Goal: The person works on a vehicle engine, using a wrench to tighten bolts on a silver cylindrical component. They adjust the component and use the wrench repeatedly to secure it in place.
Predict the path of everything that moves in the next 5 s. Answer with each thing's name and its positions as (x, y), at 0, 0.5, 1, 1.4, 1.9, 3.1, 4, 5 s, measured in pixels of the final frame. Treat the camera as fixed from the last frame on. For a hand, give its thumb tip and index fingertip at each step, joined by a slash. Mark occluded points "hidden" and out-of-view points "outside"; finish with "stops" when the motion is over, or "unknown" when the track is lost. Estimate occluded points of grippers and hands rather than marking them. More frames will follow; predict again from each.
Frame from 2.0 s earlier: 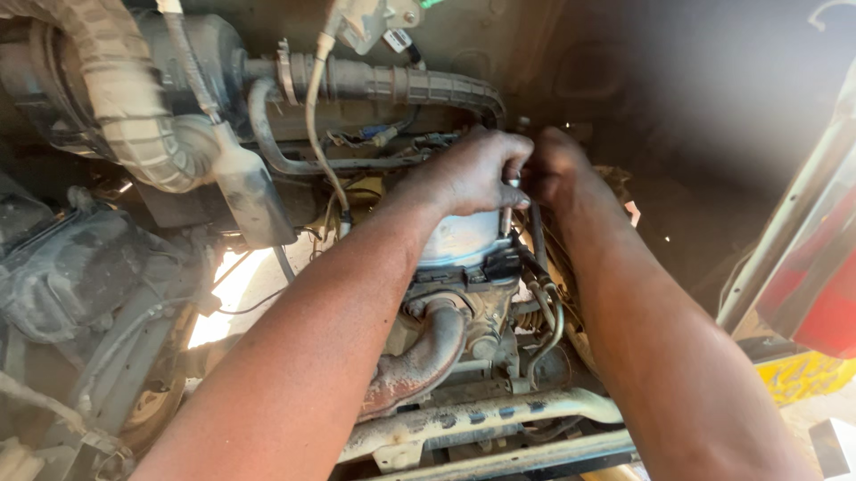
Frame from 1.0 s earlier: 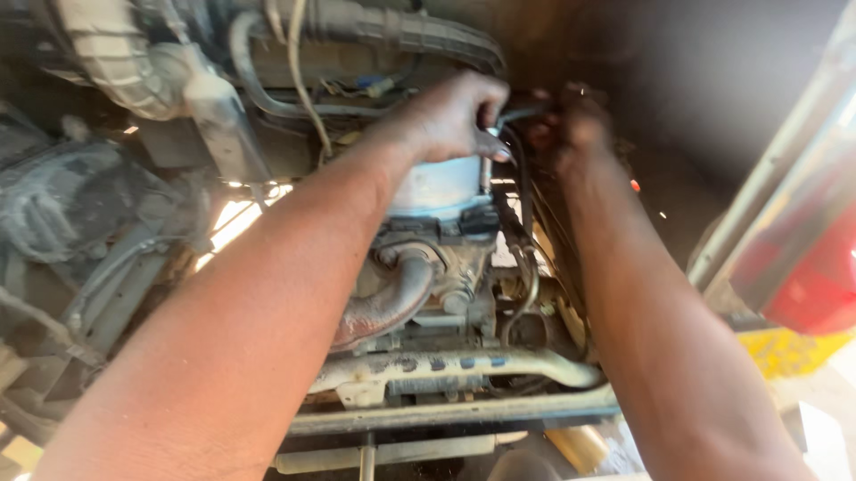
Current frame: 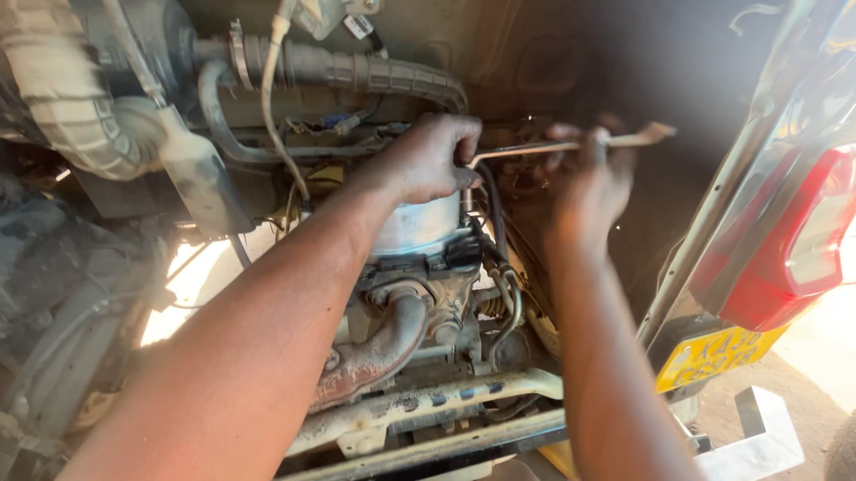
offset ring wrench: (568, 146) (480, 162) (469, 223) (532, 143) (475, 229) (434, 233) (484, 169) (513, 146)
right hand: (599, 134)/(598, 123) (480, 129)/(473, 132) (488, 226)/(471, 216) (570, 134)/(563, 125) (468, 224)/(462, 231) (449, 255)/(424, 243) (498, 120)/(487, 119) (548, 115)/(536, 118)

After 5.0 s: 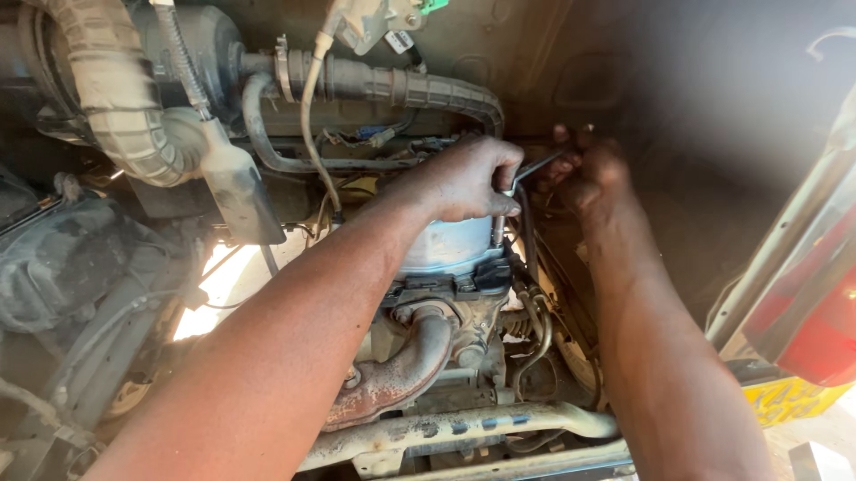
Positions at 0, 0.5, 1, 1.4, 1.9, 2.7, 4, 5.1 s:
offset ring wrench: (548, 159) (466, 240) (532, 161) (519, 175) (572, 228) (600, 187) (597, 187) (524, 186)
right hand: (587, 128)/(574, 130) (441, 302)/(433, 273) (574, 130)/(561, 124) (587, 132)/(565, 130) (636, 258)/(612, 238) (645, 177)/(628, 177) (651, 172)/(631, 178) (529, 130)/(520, 124)

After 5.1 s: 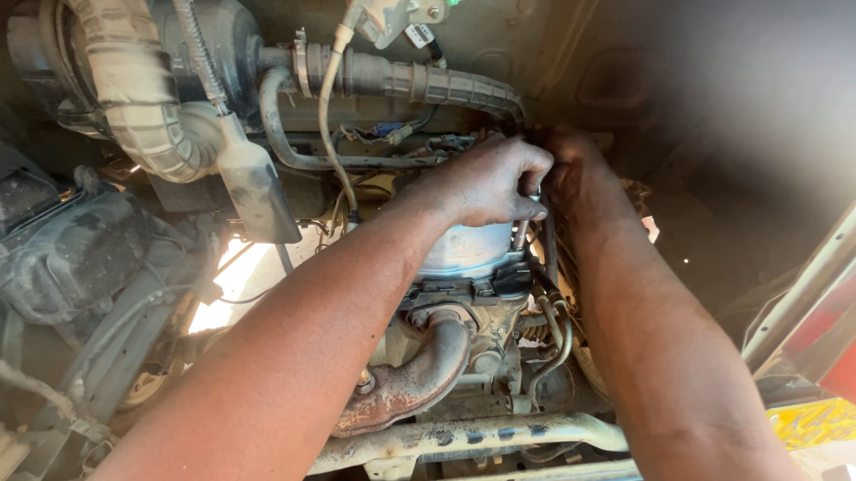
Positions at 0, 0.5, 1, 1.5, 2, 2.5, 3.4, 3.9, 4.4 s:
offset ring wrench: (543, 184) (497, 258) (606, 170) (542, 190) (483, 267) (568, 164) (481, 249) (575, 159) (547, 173)
left hand: (541, 216)/(521, 191) (535, 211)/(520, 189) (542, 210)/(522, 189) (536, 219)/(516, 194) (523, 222)/(514, 199) (535, 218)/(516, 191) (525, 215)/(514, 191) (538, 212)/(517, 188) (534, 218)/(511, 195)
right hand: (550, 126)/(541, 120) (486, 279)/(494, 246) (681, 126)/(664, 126) (601, 120)/(583, 123) (447, 328)/(444, 307) (626, 133)/(614, 128) (475, 322)/(476, 280) (648, 120)/(641, 111) (605, 124)/(589, 124)

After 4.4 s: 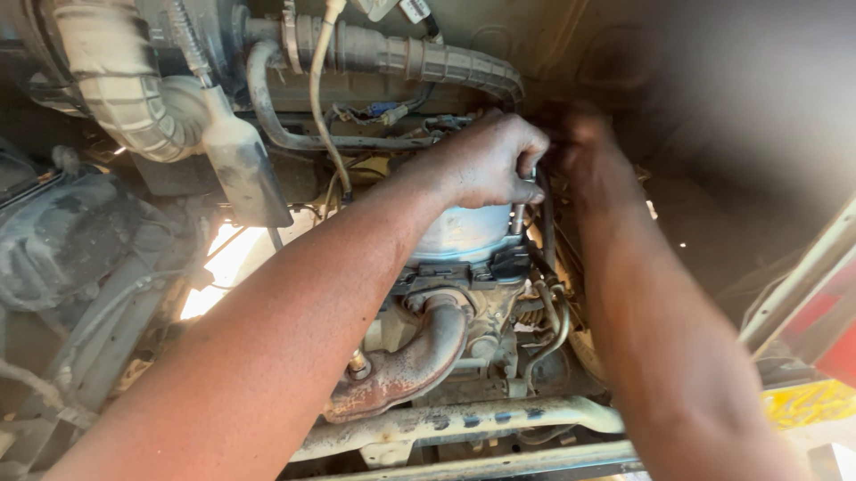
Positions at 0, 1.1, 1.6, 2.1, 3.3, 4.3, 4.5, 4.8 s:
offset ring wrench: (547, 155) (548, 155) (571, 157) (619, 237) (567, 151) (573, 144) (569, 143) (591, 241)
right hand: (608, 103)/(591, 103) (592, 109)/(590, 109) (651, 142)/(635, 136) (648, 245)/(679, 208) (671, 112)/(651, 112) (631, 117)/(620, 115) (638, 120)/(625, 121) (604, 272)/(620, 252)

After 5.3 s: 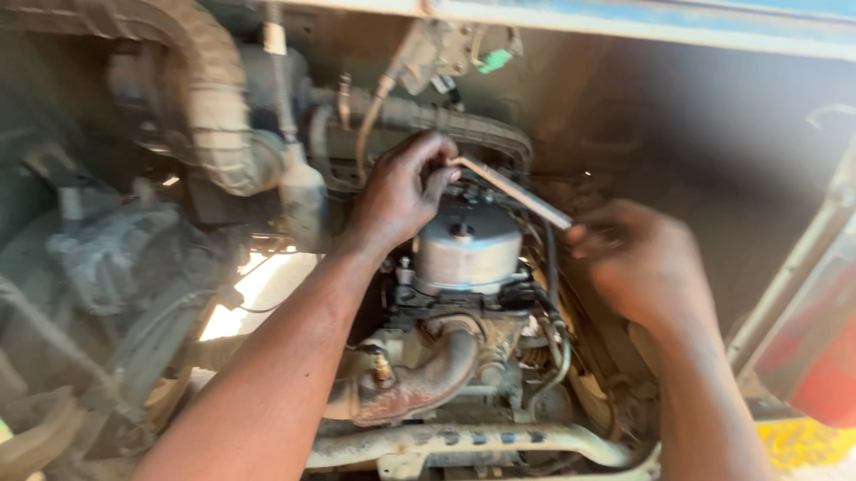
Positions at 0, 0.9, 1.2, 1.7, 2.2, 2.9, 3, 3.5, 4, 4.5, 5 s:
offset ring wrench: (535, 203) (482, 145) (472, 148) (471, 155) (470, 161) (453, 170) (456, 168) (455, 166) (464, 168) (460, 174) (460, 174)
slim metal socket extension: (467, 238) (393, 213) (396, 212) (400, 212) (402, 222) (398, 219) (401, 217) (400, 217) (406, 221) (401, 223) (408, 215)
left hand: (457, 174)/(452, 154) (389, 199)/(382, 190) (390, 197)/(392, 183) (393, 196)/(401, 181) (410, 196)/(404, 184) (403, 188)/(403, 181) (408, 191)/(404, 185) (407, 189)/(407, 180) (411, 194)/(410, 184) (410, 191)/(401, 183) (415, 187)/(407, 183)
right hand: (577, 233)/(576, 219) (488, 157)/(494, 170) (479, 157)/(489, 171) (477, 160)/(486, 172) (475, 166)/(486, 177) (464, 181)/(472, 183) (468, 185)/(473, 181) (467, 181)/(473, 177) (483, 200)/(496, 190) (498, 207)/(491, 199) (467, 183)/(479, 179)

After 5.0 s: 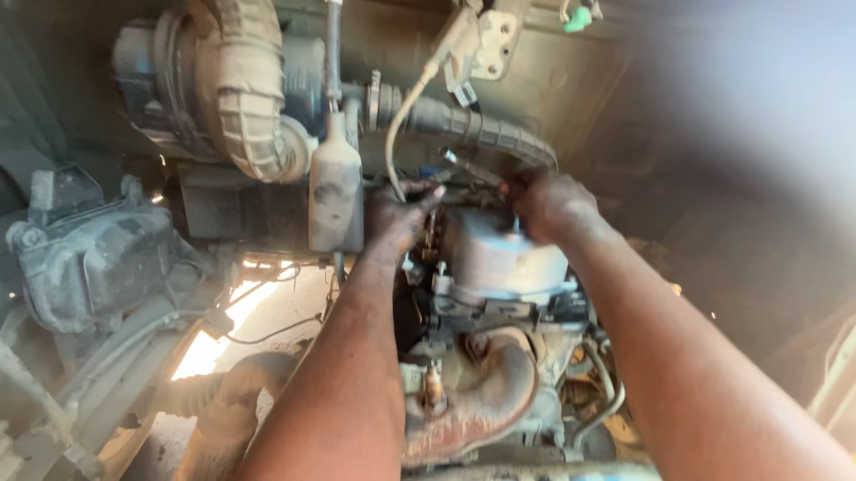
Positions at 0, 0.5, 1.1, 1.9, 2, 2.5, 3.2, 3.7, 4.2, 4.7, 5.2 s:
offset ring wrench: (495, 180) (493, 176) (496, 189) (510, 186) (505, 192) (362, 226) (516, 194) (522, 178) (513, 180) (506, 181) (385, 216)
left hand: (442, 196)/(431, 192) (445, 209)/(430, 188) (451, 218)/(443, 197) (449, 222)/(438, 200) (451, 222)/(442, 200) (450, 221)/(432, 201) (445, 209)/(431, 192) stops
right hand: (504, 189)/(513, 188) (492, 169)/(506, 172) (493, 184)/(505, 187) (563, 152)/(556, 145) (561, 156)/(553, 150) (373, 240)/(354, 205) (558, 180)/(544, 174) (584, 151)/(581, 142) (442, 238)/(419, 215) (577, 162)/(564, 157) (357, 274)/(358, 196)

